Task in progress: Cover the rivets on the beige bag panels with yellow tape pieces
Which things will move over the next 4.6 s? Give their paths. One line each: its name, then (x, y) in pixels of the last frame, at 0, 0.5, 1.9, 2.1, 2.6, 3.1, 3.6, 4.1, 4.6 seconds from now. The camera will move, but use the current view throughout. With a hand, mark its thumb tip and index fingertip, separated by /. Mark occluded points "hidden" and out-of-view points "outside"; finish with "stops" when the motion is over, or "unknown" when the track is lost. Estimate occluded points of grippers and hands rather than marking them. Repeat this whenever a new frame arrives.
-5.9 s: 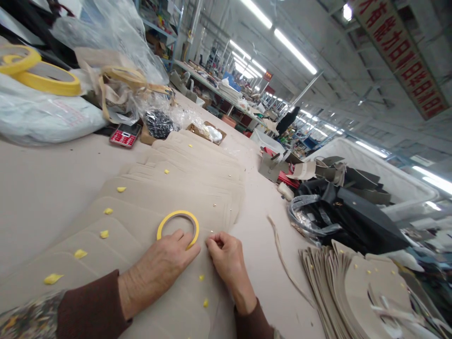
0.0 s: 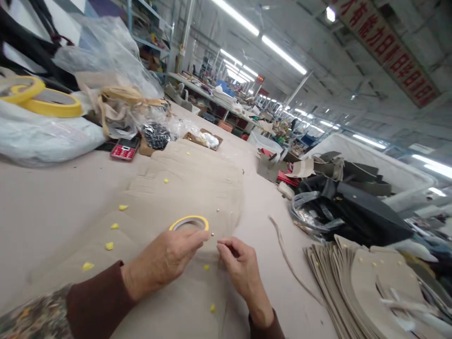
yellow tape roll: (189, 228) (187, 227) (179, 230) (179, 231) (185, 222) (192, 231) (188, 224) (185, 223) (183, 227)
small yellow tape piece: hidden (202, 245) (211, 234) (209, 235) (209, 242) (208, 250) (208, 258) stops
left hand: (197, 242)/(209, 239) (197, 246)/(211, 234) (186, 245)/(193, 252) (185, 247)/(193, 251) (196, 240)/(206, 237) (201, 246)/(210, 243) (199, 240)/(200, 248) (193, 244)/(195, 248) (190, 244)/(194, 250)
right hand: (217, 248)/(212, 250) (210, 247)/(202, 250) (216, 233)/(217, 232) (214, 236)/(210, 238) (211, 252)/(206, 256) (214, 247)/(206, 251) (222, 235)/(219, 240) (216, 237)/(212, 243) (218, 241)/(213, 245)

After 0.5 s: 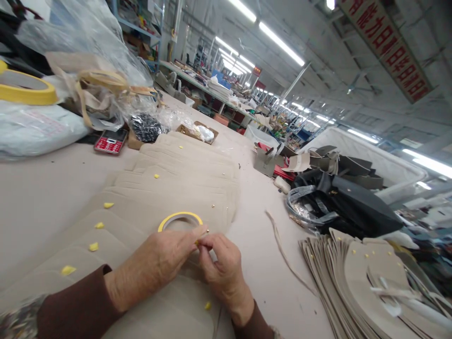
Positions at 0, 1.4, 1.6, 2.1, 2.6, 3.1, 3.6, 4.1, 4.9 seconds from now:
small yellow tape piece: (197, 244) (207, 232) (205, 233) (205, 240) (204, 248) (203, 257) stops
left hand: (191, 246)/(206, 232) (181, 243)/(188, 250) (180, 245)/(189, 249) (191, 239)/(201, 236) (195, 245)/(205, 241) (194, 238)/(195, 247) (188, 243)/(190, 246) (185, 242)/(189, 249) (193, 246)/(203, 245)
right hand: (206, 246)/(196, 249) (212, 230)/(214, 229) (210, 234)/(206, 236) (207, 250)/(202, 254) (209, 246)/(201, 250) (218, 233)/(216, 238) (213, 235)/(208, 240) (214, 238)/(210, 243) (212, 252)/(207, 258)

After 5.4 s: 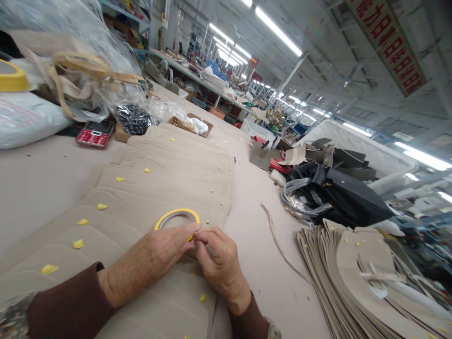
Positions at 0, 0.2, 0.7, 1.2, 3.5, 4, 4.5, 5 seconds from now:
yellow tape roll: (177, 225) (177, 225) (176, 221) (176, 223) (173, 212) (166, 215) (182, 230) (182, 230)
left hand: (188, 242)/(200, 232) (190, 243)/(202, 233) (188, 237)/(189, 249) (182, 242)/(187, 250) (179, 231)/(180, 232) (175, 232)/(179, 237) (191, 244)/(204, 225) (193, 246)/(199, 247)
right hand: (201, 242)/(191, 242) (200, 243)/(191, 245) (204, 237)/(199, 238) (208, 221)/(205, 226) (221, 231)/(220, 230) (201, 256)/(195, 259) (212, 245)/(206, 237) (210, 250)/(200, 256)

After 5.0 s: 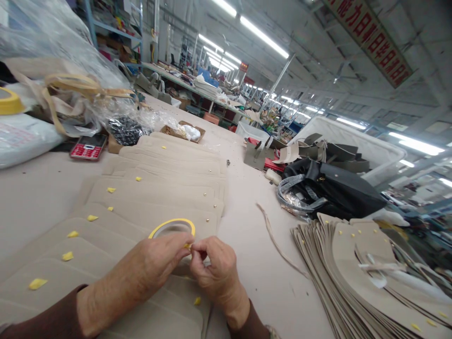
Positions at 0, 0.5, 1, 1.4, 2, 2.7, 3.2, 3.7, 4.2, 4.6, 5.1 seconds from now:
yellow tape roll: (172, 234) (178, 228) (172, 231) (172, 232) (171, 233) (178, 234) (177, 230) (175, 223) (173, 225) (172, 224) (174, 219)
small yellow tape piece: hidden hidden hidden hidden hidden hidden hidden (206, 226) (203, 228) (200, 230) (194, 246)
left hand: (184, 248)/(190, 249) (190, 243)/(191, 253) (178, 250)/(184, 256) (177, 251)/(184, 257) (182, 248)/(185, 256) (189, 247)/(202, 229) (187, 240)/(189, 252) (181, 239)/(187, 246) (179, 240)/(186, 248) (178, 240)/(187, 247) (187, 231)/(200, 220)
right hand: (201, 251)/(191, 258) (210, 236)/(212, 244) (207, 249)/(207, 255) (206, 253)/(203, 257) (206, 253)/(202, 258) (202, 246)/(195, 244) (204, 248)/(195, 250) (208, 228)/(209, 234) (208, 230)/(208, 227) (207, 232)/(203, 236) (206, 238)/(201, 237)

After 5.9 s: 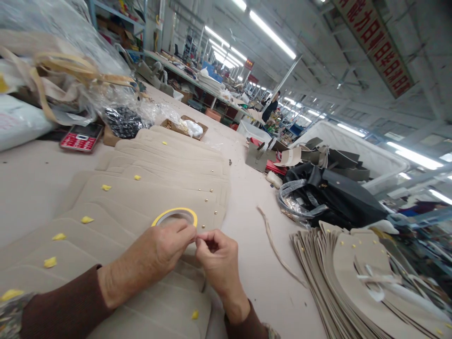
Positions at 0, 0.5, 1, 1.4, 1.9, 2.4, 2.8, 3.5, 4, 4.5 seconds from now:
yellow tape roll: (174, 223) (176, 219) (175, 220) (174, 223) (169, 217) (162, 218) (175, 228) stops
left hand: (185, 237)/(188, 249) (182, 239)/(184, 243) (181, 238)/(184, 244) (180, 239)/(186, 244) (176, 233)/(183, 240) (183, 230)/(181, 239) (185, 241)/(200, 230) (185, 239)/(187, 252) (179, 247)/(184, 253) (177, 248)/(185, 254)
right hand: (200, 240)/(195, 241) (205, 226)/(203, 232) (206, 226)/(207, 225) (205, 227)/(201, 231) (213, 220)/(215, 215) (206, 246)/(206, 234) (209, 244)/(203, 237) (203, 242)/(197, 244) (204, 233)/(203, 238) (206, 233)/(207, 231)

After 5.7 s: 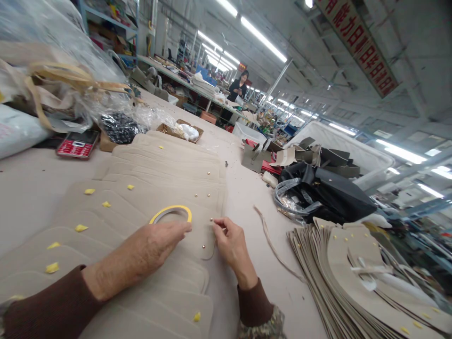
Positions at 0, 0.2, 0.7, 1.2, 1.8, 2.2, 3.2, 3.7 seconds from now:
yellow tape roll: (170, 219) (171, 227) (169, 232) (171, 227) (171, 226) (169, 226) (181, 232) (186, 225)
left hand: (177, 235)/(191, 232) (181, 238)/(197, 223) (182, 242)/(186, 251) (181, 241)/(185, 250) (179, 246)/(182, 251) (177, 244)/(182, 250) (192, 246)/(198, 246) (196, 238)/(196, 249)
right hand: (214, 227)/(209, 226) (200, 241)/(195, 236) (199, 249)/(189, 251) (208, 240)/(208, 248) (206, 246)/(203, 245) (207, 249)/(203, 255) (205, 246)/(195, 252) (212, 235)/(210, 240)

